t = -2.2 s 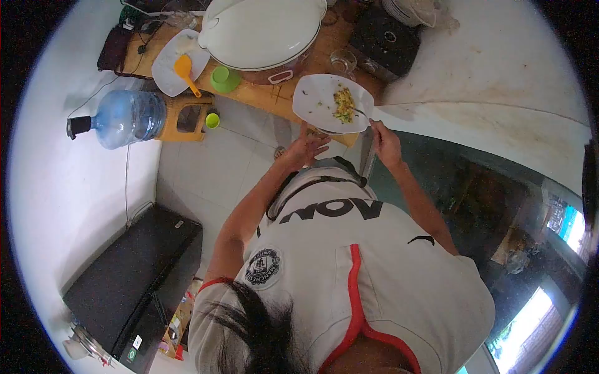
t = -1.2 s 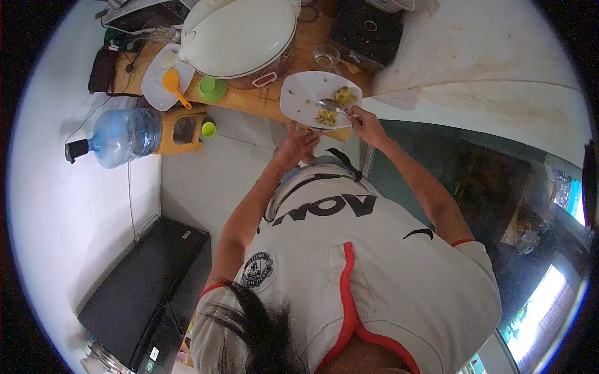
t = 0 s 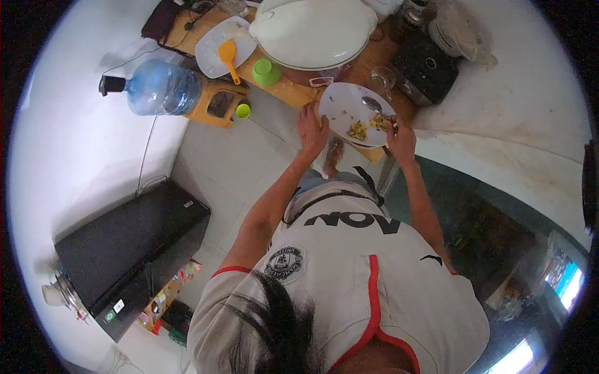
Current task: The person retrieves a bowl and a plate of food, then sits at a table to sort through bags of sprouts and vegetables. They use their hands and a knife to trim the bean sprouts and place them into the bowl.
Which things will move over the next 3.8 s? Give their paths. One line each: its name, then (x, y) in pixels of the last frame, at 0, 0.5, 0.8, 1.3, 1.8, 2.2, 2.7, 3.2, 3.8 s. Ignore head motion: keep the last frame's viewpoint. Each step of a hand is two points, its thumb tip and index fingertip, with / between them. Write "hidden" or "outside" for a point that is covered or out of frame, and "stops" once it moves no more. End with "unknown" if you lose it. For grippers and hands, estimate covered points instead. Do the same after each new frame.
left hand: (325, 118)/(317, 104) (336, 126)/(326, 107) (336, 127)/(325, 105) (321, 131)/(313, 121) (255, 208)/(254, 206) (286, 241)/(286, 248) (294, 261)/(297, 260) (272, 299)/(276, 295) (355, 292)/(356, 288)
right hand: (389, 123)/(391, 117) (389, 112)/(391, 102) (386, 113)/(388, 105) (388, 120)/(393, 115) (382, 193)/(388, 193) (327, 193)/(333, 193) (253, 208)/(258, 206) (200, 241)/(202, 239) (287, 317)/(285, 313)

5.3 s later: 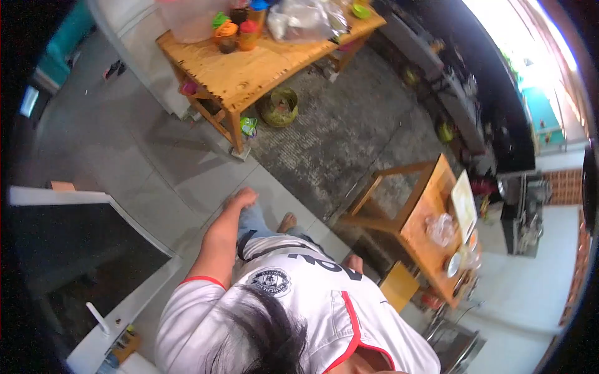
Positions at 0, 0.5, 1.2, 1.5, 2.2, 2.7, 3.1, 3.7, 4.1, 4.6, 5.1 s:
plastic bag of vegetable peels: (440, 229) (440, 229) (440, 229) (440, 229) (440, 229) (440, 229) (440, 229) (440, 229) (438, 228) (421, 211) (439, 225)
left hand: (258, 195)/(254, 202) (194, 180)/(195, 179) (188, 188)/(189, 186) (206, 204)/(204, 202) (345, 216)/(337, 216) (420, 194)/(417, 189) (413, 202)/(406, 196) (419, 211)/(418, 205) (417, 207)/(412, 206) (396, 203)/(392, 196) (413, 221)/(408, 219)
right hand: (354, 253)/(349, 257) (283, 218)/(285, 227) unknown

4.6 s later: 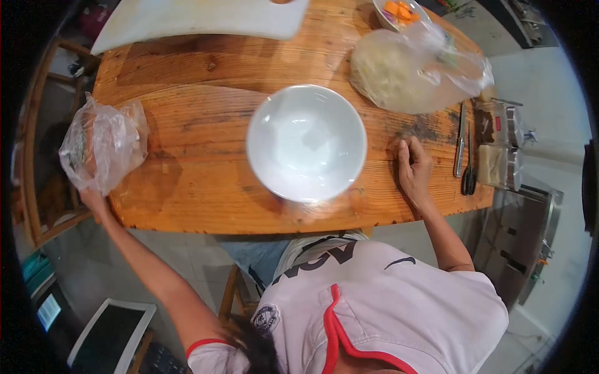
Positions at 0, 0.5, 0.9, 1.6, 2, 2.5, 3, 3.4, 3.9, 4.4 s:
plain white bowl: (306, 143) (306, 143) (306, 143) (306, 143) (306, 143) (306, 143) (306, 143) (304, 139) (315, 138) (289, 123)
plastic bag of bean sprouts: (410, 71) (410, 71) (410, 71) (414, 81) (398, 79) (381, 62) (403, 70) (403, 70) (403, 70) (405, 90)
single bean sprout: hidden hidden hidden hidden hidden hidden hidden (419, 55) (423, 58) (437, 60)
left hand: (92, 176)/(85, 174) (98, 184)/(93, 191) (94, 188)/(90, 195) (435, 73)/(439, 62) (373, 94)/(398, 37) (355, 73)/(365, 47) (294, 85)/(283, 57) (280, 105)/(286, 87) (349, 75)/(352, 56) (398, 128)/(390, 118)
right hand: (403, 143)/(401, 148) (406, 146)/(398, 156) (406, 136)/(399, 144) (456, 80)/(455, 68) (406, 117)/(441, 63) (388, 82)/(386, 57) (401, 61)/(403, 58) (435, 51)/(417, 47) (433, 58)/(423, 56) (449, 69)/(446, 63)

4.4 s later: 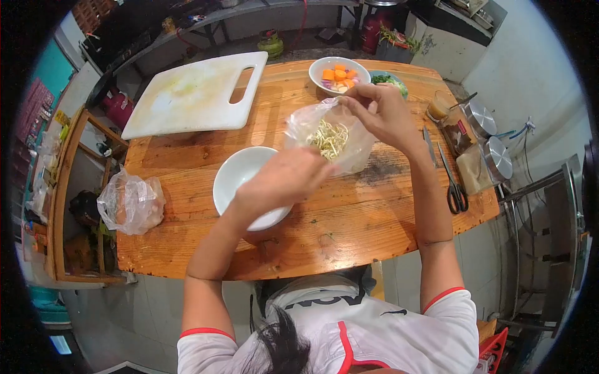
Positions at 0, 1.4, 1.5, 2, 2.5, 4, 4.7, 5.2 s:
plastic bag of vegetable peels: (131, 203) (131, 203) (132, 200) (120, 194) (377, 199) (384, 181) (371, 184) (371, 184)
single bean sprout: (335, 101) (292, 142) (288, 148) (307, 138) (397, 190) (412, 155) (380, 170) (386, 178)
left hand: (326, 168)/(321, 163) (130, 180)/(109, 173) (118, 198)/(100, 196) (81, 212)/(87, 199) (360, 190)/(366, 169) (368, 205)/(379, 169) (374, 190)/(372, 182) (377, 190)/(374, 183)
right hand: (344, 102)/(346, 99) (321, 151)/(324, 143) (314, 152)/(316, 145) (344, 157)/(337, 146) (417, 199)/(417, 194) (408, 175)/(407, 169) (384, 190)/(384, 184) (383, 188)/(384, 182)

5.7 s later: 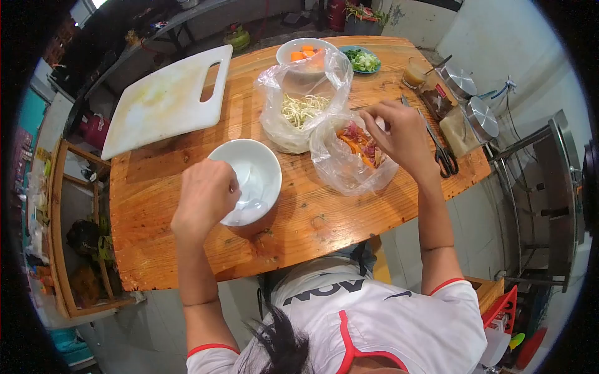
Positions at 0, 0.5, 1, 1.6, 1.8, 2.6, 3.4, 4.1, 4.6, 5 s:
plastic bag of bean sprouts: (304, 104) (304, 104) (289, 115) stops
single bean sprout: (331, 162) (290, 174) (249, 187) stops
single bean sprout: hidden hidden hidden hidden hidden (287, 101) (279, 103) (281, 111) (280, 110) (257, 128)
left hand: (233, 190)/(230, 188) (288, 138)/(284, 131) (268, 134)/(253, 132) (267, 123)/(265, 113) (266, 126)/(264, 117) (264, 123)/(263, 115) (274, 108)/(272, 101) (277, 120)/(272, 121) (280, 120)/(277, 118) (262, 155)/(261, 147)
right hand: (367, 119)/(368, 113) (306, 148)/(310, 139) (290, 120)/(290, 110) (294, 109)/(290, 101) (296, 116)/(293, 106) (298, 108)/(291, 99) (286, 111)/(286, 109) (294, 113)/(290, 103) (296, 114)/(294, 107) (338, 106)/(345, 101)

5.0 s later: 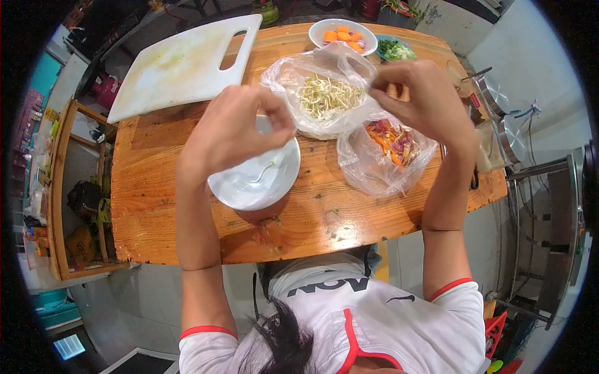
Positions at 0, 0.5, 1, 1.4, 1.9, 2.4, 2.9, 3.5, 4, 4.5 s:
single bean sprout: (283, 105) (255, 121) (251, 178) stops
single bean sprout: hidden hidden hidden (316, 76) (312, 77) (313, 82) (311, 80) (316, 91) (285, 128) (261, 160)
left hand: (284, 137)/(283, 127) (262, 132)/(256, 128) (286, 97)/(280, 92) (307, 87)/(308, 71) (306, 86)/(304, 75) (306, 85)/(301, 82) (305, 86)/(299, 84) (307, 100)/(301, 97) (258, 154)/(252, 147) (280, 122)/(263, 121)
right hand: (377, 96)/(385, 92) (358, 80)/(350, 72) (349, 78)/(344, 75) (337, 81)/(330, 75) (333, 83)/(327, 77) (323, 82)/(311, 67) (325, 84)/(328, 76) (329, 95)/(332, 87) (399, 106)/(410, 105) (319, 98)/(317, 89)

